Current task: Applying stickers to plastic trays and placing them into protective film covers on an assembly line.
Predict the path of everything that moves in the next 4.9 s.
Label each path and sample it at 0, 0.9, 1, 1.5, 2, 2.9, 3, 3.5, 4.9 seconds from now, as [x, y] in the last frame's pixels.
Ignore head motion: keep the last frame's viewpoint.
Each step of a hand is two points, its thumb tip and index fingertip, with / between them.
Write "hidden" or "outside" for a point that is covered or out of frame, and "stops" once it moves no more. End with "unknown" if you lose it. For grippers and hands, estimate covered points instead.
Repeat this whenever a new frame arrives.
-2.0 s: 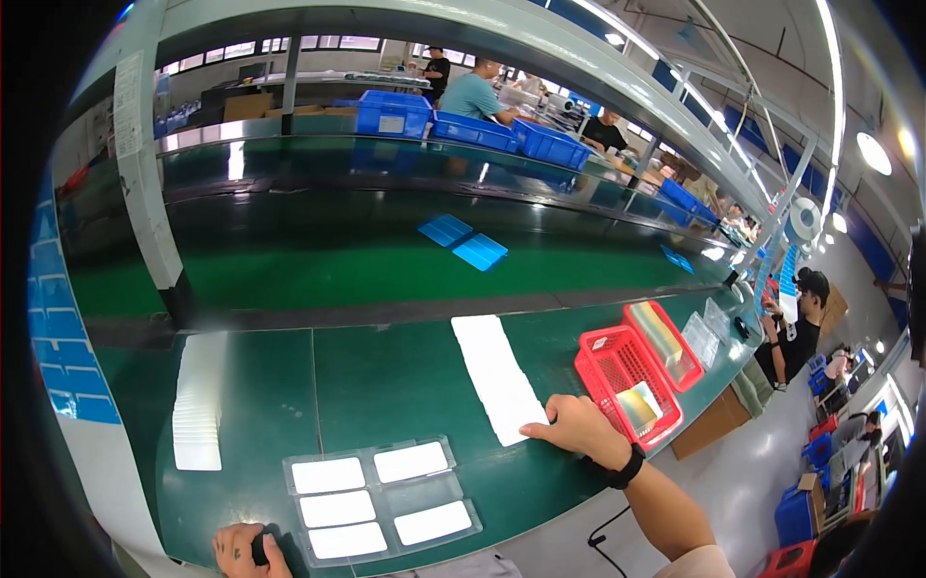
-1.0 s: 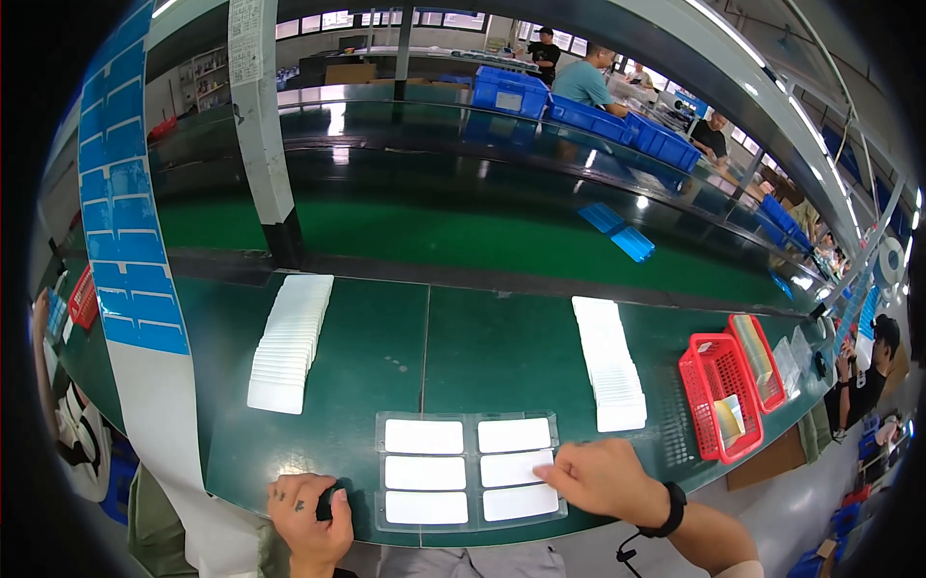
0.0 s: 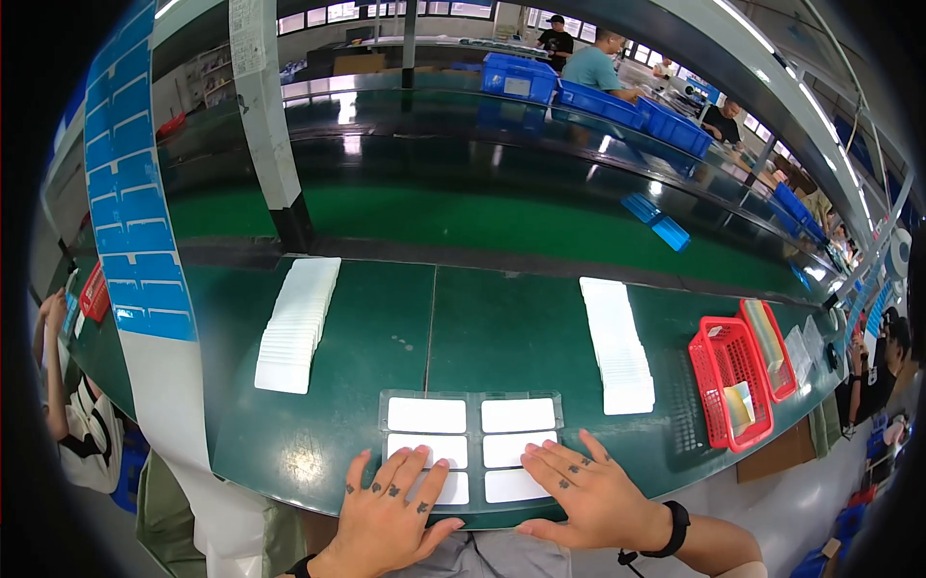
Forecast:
white-backed Lost Mary card: [518, 415] [518, 415] [518, 415] [518, 415] [514, 415] [481, 553] [500, 536] [501, 541] [471, 531]
left hand: [461, 526]/[438, 471] [456, 489]/[434, 429] [449, 485]/[431, 428] [118, 330]/[99, 313] [131, 335]/[113, 317] [491, 528]/[508, 559] [469, 531]/[513, 551] [482, 547]/[483, 537] [438, 535]/[434, 524]
right hand: [522, 527]/[531, 465] [515, 491]/[524, 432] [524, 472]/[528, 425] outside/[555, 550] [531, 440]/[535, 409] [510, 543]/[498, 498] [520, 547]/[531, 530] [526, 547]/[542, 539] [494, 545]/[501, 523]

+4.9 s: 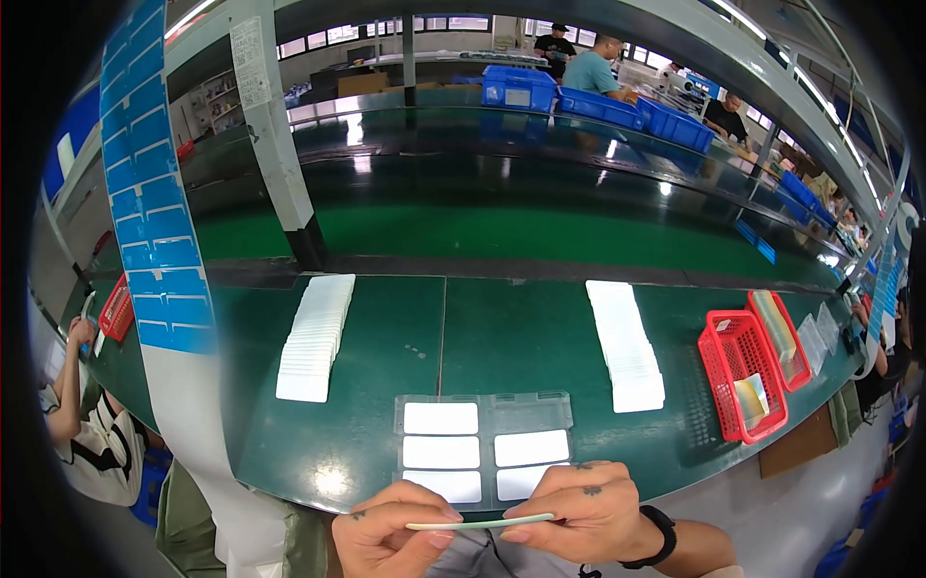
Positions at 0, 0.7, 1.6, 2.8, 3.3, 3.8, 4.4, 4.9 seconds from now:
white-backed Lost Mary card: [480, 523] [490, 512] [447, 481] [387, 467] [465, 470] [482, 490] stops
left hand: [446, 524]/[444, 514] [461, 520]/[461, 505] [406, 482]/[404, 471] [346, 482]/[336, 461] [408, 492]/[406, 462] [447, 512]/[441, 470] stops
right hand: [500, 534]/[506, 513] [509, 521]/[534, 522] [506, 512]/[505, 466] [519, 507]/[515, 489] [516, 501]/[517, 455] [510, 489]/[523, 495] stops

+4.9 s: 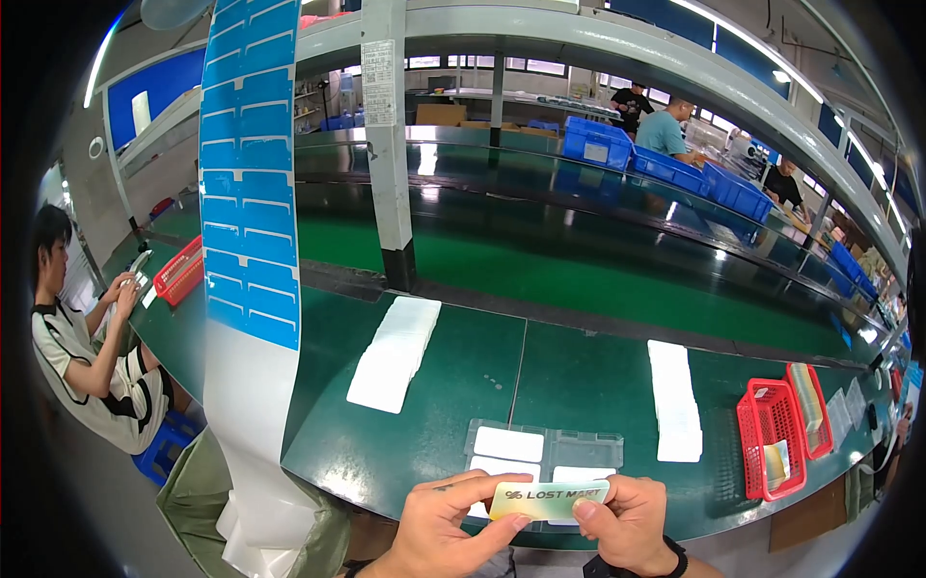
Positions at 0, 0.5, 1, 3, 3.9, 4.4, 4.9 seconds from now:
white-backed Lost Mary card: [551, 499] [546, 492] [546, 488] [832, 154] hidden hidden hidden
white rectangular card: hidden hidden hidden hidden hidden [680, 453] [615, 454]
left hand: [515, 519]/[522, 479] [506, 506]/[513, 473] [507, 501]/[514, 470] unknown
right hand: [573, 502]/[582, 518] [572, 494]/[579, 513] [572, 490]/[582, 512] [846, 154]/[855, 161] [744, 483]/[747, 461] [684, 459]/[711, 459] [642, 452]/[655, 470]

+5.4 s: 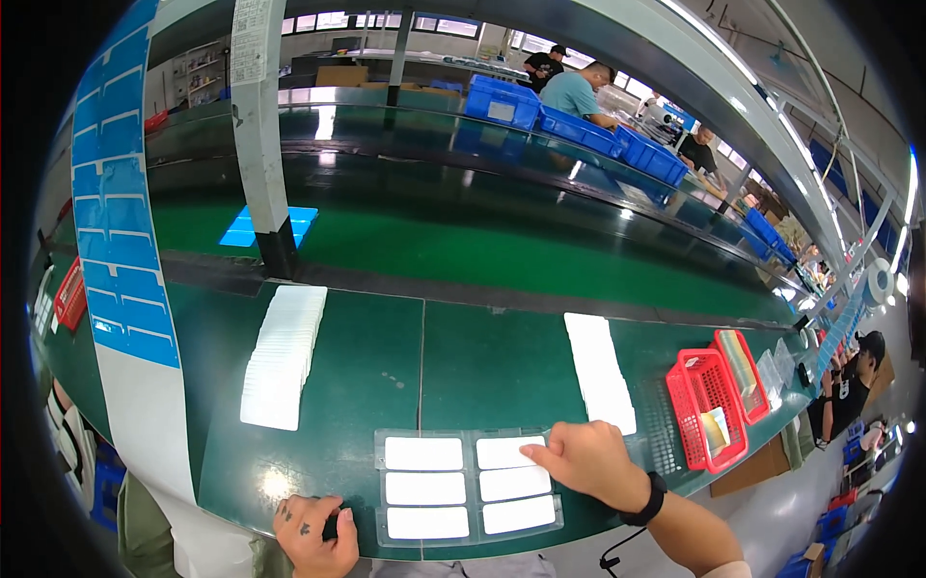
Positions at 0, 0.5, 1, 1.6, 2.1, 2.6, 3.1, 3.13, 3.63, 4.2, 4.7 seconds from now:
blue protective film sheet: [132, 318] [132, 318] [132, 318] [132, 318] [132, 318] [132, 318] [177, 550] [162, 569] outside [493, 570] outside
long white backing strip with blue films: [123, 280] [123, 280] [123, 280] [123, 280] [123, 280] [114, 273] [121, 486] hidden [82, 409] [143, 281] [143, 281]
left hand: [341, 513]/[336, 504] [344, 511]/[340, 503] [342, 511]/[337, 502] [461, 521]/[444, 472] [163, 421]/[136, 384] [108, 377]/[110, 366] outside outside outside/[179, 577] outside outside
right hand: [527, 460]/[560, 460] [517, 507]/[526, 454] [510, 514]/[523, 462] [509, 529]/[521, 466] outside/[600, 570] outside outside outside outside outside outside

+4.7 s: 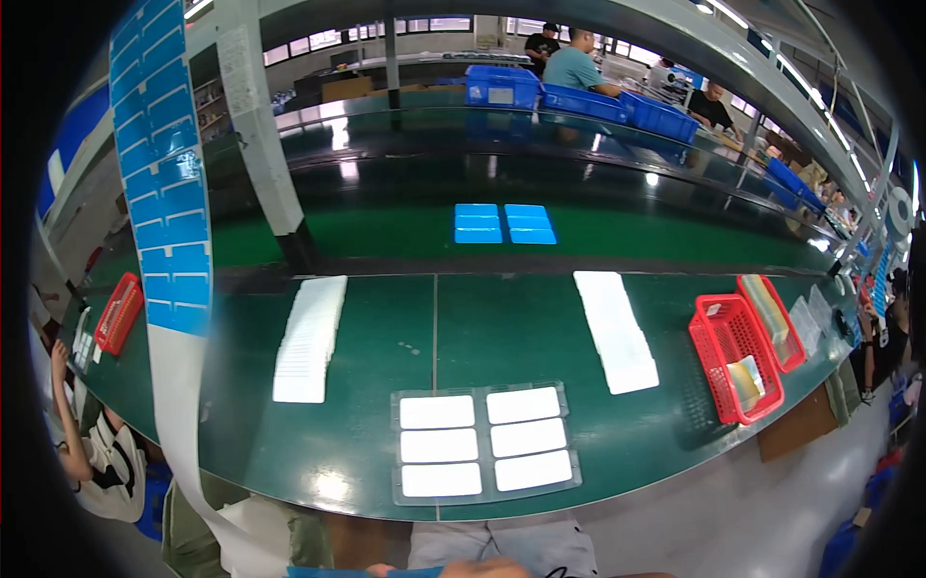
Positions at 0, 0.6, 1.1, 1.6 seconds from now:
blue protective film sheet: [369, 572] [389, 513] [488, 440] [476, 433]
left hand: outside/[370, 565] [368, 500]/[391, 491] [353, 415]/[355, 405] [389, 421]/[390, 414]
right hand: outside [514, 536]/[531, 542] [566, 430]/[551, 420] [573, 430]/[557, 425]

